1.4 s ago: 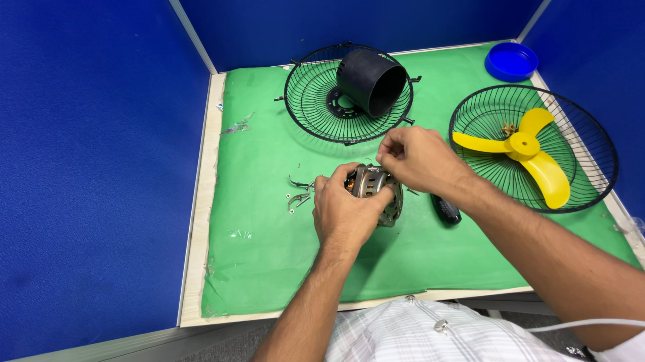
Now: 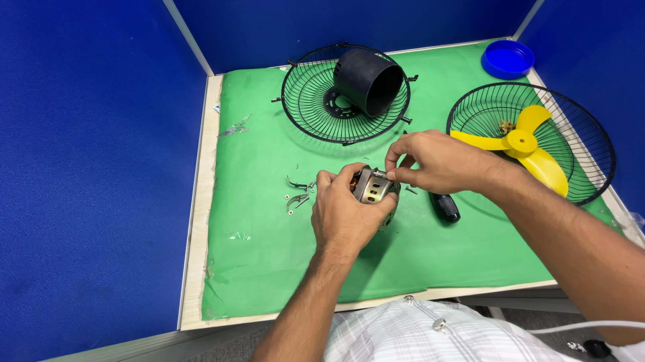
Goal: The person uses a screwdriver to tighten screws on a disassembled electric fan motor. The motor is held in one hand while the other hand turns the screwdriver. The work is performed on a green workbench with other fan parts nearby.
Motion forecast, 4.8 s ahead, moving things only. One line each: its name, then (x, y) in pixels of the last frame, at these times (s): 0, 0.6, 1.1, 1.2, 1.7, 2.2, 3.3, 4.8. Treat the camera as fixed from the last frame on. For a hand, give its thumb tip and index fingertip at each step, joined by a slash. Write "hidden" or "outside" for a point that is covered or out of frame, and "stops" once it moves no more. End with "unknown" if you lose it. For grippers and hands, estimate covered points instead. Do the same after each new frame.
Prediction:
right hand: (395, 178)/(394, 173) (387, 174)/(388, 169) (386, 172)/(390, 174) (390, 174)/(393, 174) (390, 169)/(395, 172) (386, 177)/(392, 177) (404, 170)/(404, 162) (394, 173)/(390, 174)

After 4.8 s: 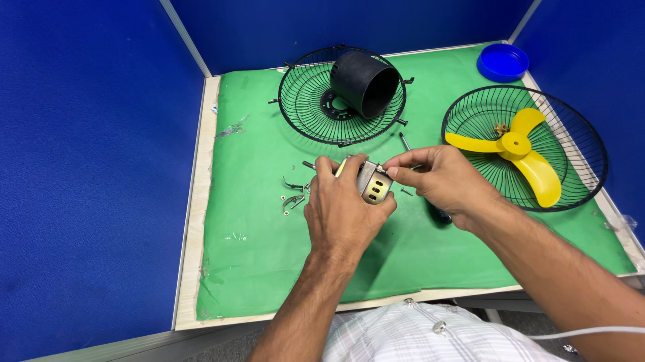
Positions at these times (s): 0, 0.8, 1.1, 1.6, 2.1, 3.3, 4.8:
metal fan motor: (369, 184) (370, 184) (370, 183) (371, 184) (373, 184) (383, 184) (398, 175)
small silver screw: (380, 168) (382, 168) (382, 167) (382, 169) (383, 169) (394, 170) hidden
left hand: (386, 200)/(362, 161) (388, 203)/(363, 162) (389, 202)/(364, 161) (391, 203)/(364, 162) (393, 205)/(366, 162) (400, 203)/(375, 162) (367, 183)/(371, 190)
right hand: (390, 173)/(386, 174) (388, 173)/(388, 176) (389, 169)/(392, 166) (389, 172)/(391, 172) (391, 171)/(392, 170) (410, 155)/(404, 162) (403, 164)/(417, 154)

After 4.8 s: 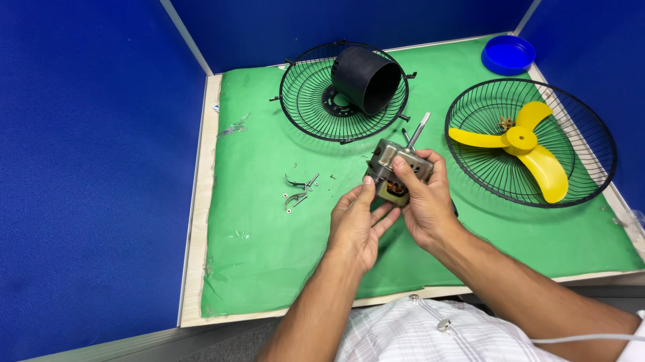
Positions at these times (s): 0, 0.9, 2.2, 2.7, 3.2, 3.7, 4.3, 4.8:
metal fan motor: (398, 172) (383, 180) (381, 183) stops
black-handled screwdriver: (407, 138) (407, 138) (424, 176) (468, 112) (439, 148) (435, 147) (432, 137) (426, 133)
left hand: (367, 181)/(372, 187) (348, 180)/(358, 190) (361, 188)/(352, 189) stops
right hand: (402, 161)/(417, 151) (372, 193)/(397, 174) (422, 206)/(436, 179) (490, 133)/(482, 105) (468, 148)/(456, 130) (458, 148)/(447, 131) (460, 131)/(463, 97) (452, 114)/(458, 98)

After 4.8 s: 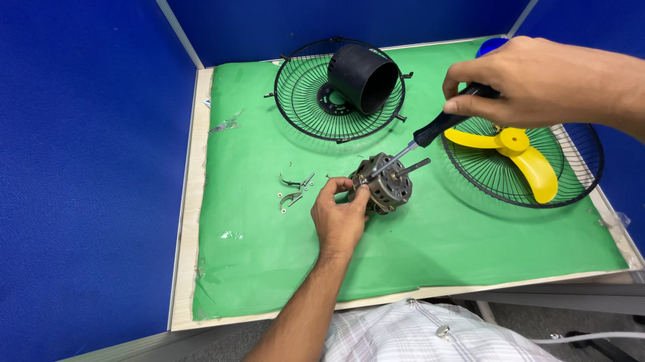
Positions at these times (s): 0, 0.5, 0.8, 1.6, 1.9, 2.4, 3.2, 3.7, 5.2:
metal fan motor: (382, 183) (387, 184) (391, 183) (397, 185) stops
black-handled screwdriver: (431, 131) (445, 136) (453, 142) (464, 142) (472, 139) (474, 136) (469, 142) stops
small silver screw: (363, 182) (368, 184) (373, 182) (383, 182) stops
left hand: (365, 187)/(355, 187) (368, 186)/(355, 186) (372, 185)/(361, 186) (378, 186)/(366, 186) (377, 185)/(364, 186) (380, 187)/(367, 184) stops
right hand: (459, 112)/(464, 96) (469, 133)/(470, 113) (472, 152)/(467, 111) (482, 128)/(484, 111) (484, 156)/(483, 112) (495, 137)/(490, 112) (490, 116)/(493, 114) (494, 124)/(499, 117) (499, 135)/(500, 118)

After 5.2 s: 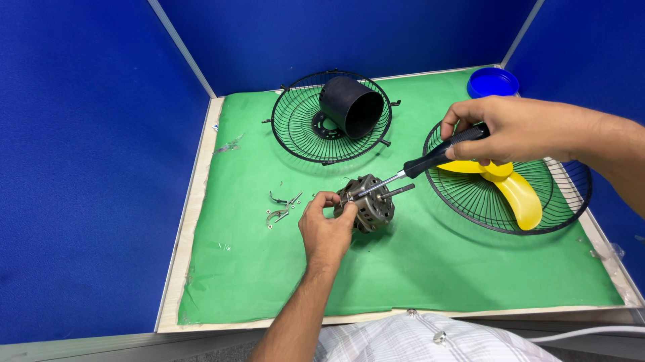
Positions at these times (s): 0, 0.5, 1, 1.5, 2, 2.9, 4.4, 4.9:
right hand: (447, 159)/(451, 143) (446, 171)/(448, 144) (446, 139)/(454, 146) (439, 139)/(450, 138) (447, 162)/(454, 145) (449, 143)/(460, 138) (453, 163)/(453, 124) (448, 162)/(468, 137)

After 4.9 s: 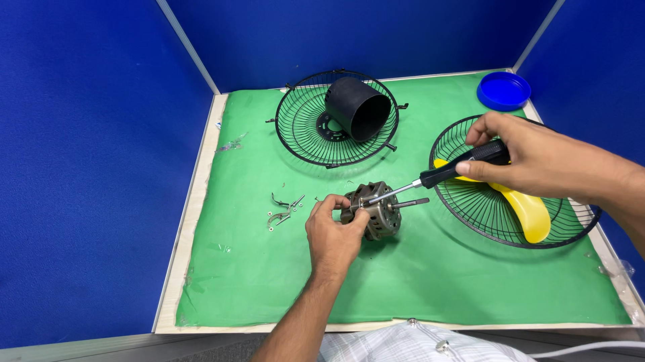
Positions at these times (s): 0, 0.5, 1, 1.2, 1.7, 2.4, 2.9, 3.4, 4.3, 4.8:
right hand: (457, 170)/(477, 145) (464, 162)/(477, 155) (473, 158)/(482, 151) (460, 163)/(467, 152) (473, 149)/(481, 147) (469, 178)/(484, 159) (469, 153)/(484, 160) (462, 150)/(481, 153) (469, 188)/(477, 165) (454, 177)/(470, 152)

